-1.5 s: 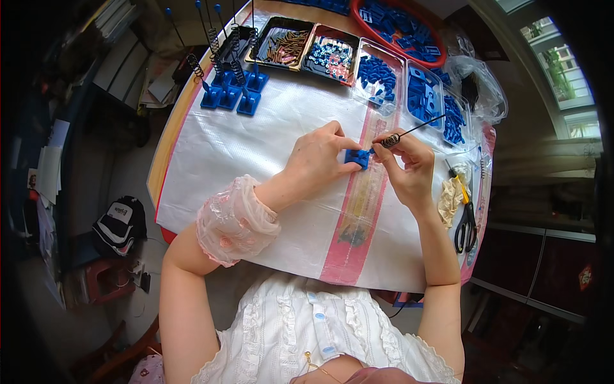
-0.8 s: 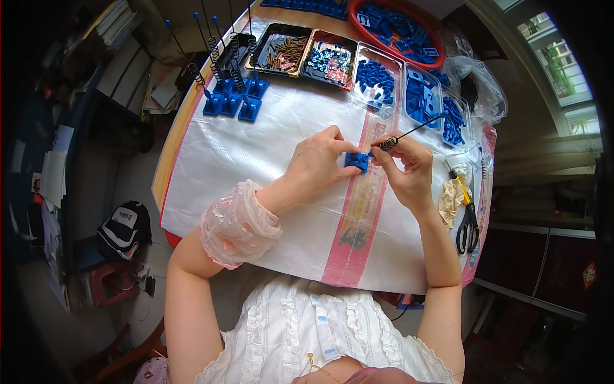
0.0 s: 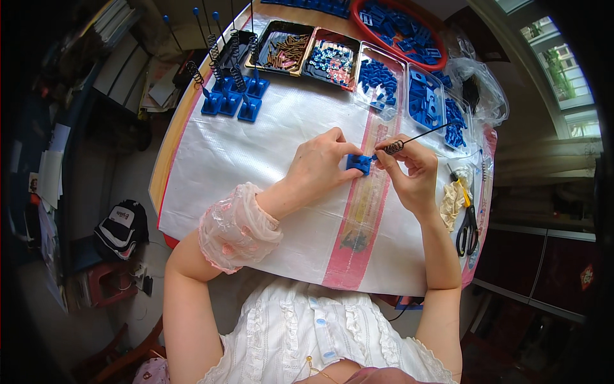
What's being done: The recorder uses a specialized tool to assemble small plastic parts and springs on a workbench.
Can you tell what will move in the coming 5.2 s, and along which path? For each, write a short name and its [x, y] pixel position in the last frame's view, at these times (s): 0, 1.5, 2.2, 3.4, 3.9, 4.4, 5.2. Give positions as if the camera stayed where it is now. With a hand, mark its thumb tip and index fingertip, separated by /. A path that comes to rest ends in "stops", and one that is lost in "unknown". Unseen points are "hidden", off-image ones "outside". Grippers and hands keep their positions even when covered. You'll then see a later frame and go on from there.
black spring rod with blue tip: [407, 142] [395, 141] stops

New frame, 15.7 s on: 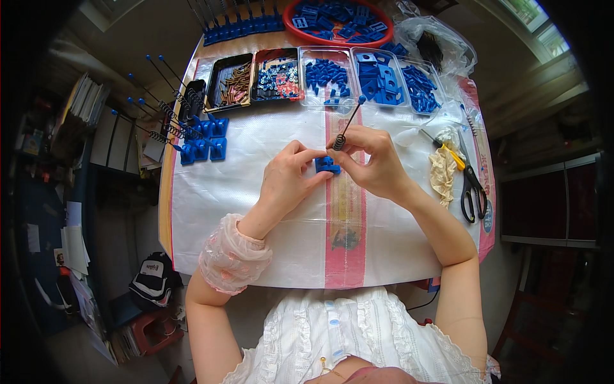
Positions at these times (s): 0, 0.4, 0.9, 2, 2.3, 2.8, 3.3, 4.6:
black spring rod with blue tip: [343, 133] [344, 134] [343, 134] [343, 133] [343, 134] [345, 134] [349, 132] [376, 133]
right hand: [331, 153]/[335, 150] [331, 153]/[335, 150] [330, 153]/[335, 150] [330, 153]/[334, 150] [332, 152]/[333, 149] [333, 153]/[333, 149] [335, 153]/[333, 149] [348, 160]/[339, 145]

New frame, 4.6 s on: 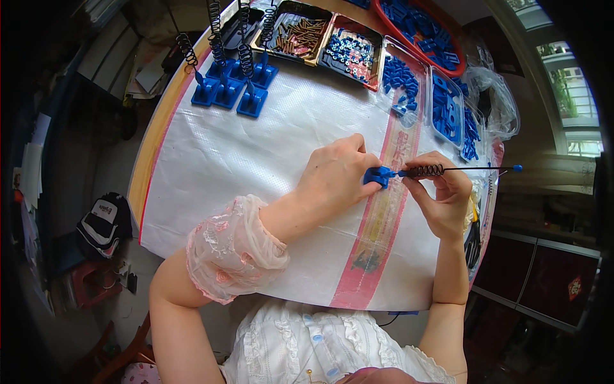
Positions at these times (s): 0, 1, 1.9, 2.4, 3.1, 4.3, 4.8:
right hand: [404, 180]/[406, 163] [404, 179]/[412, 153] [407, 178]/[414, 155] [407, 176]/[413, 154] [407, 179]/[417, 149] stops

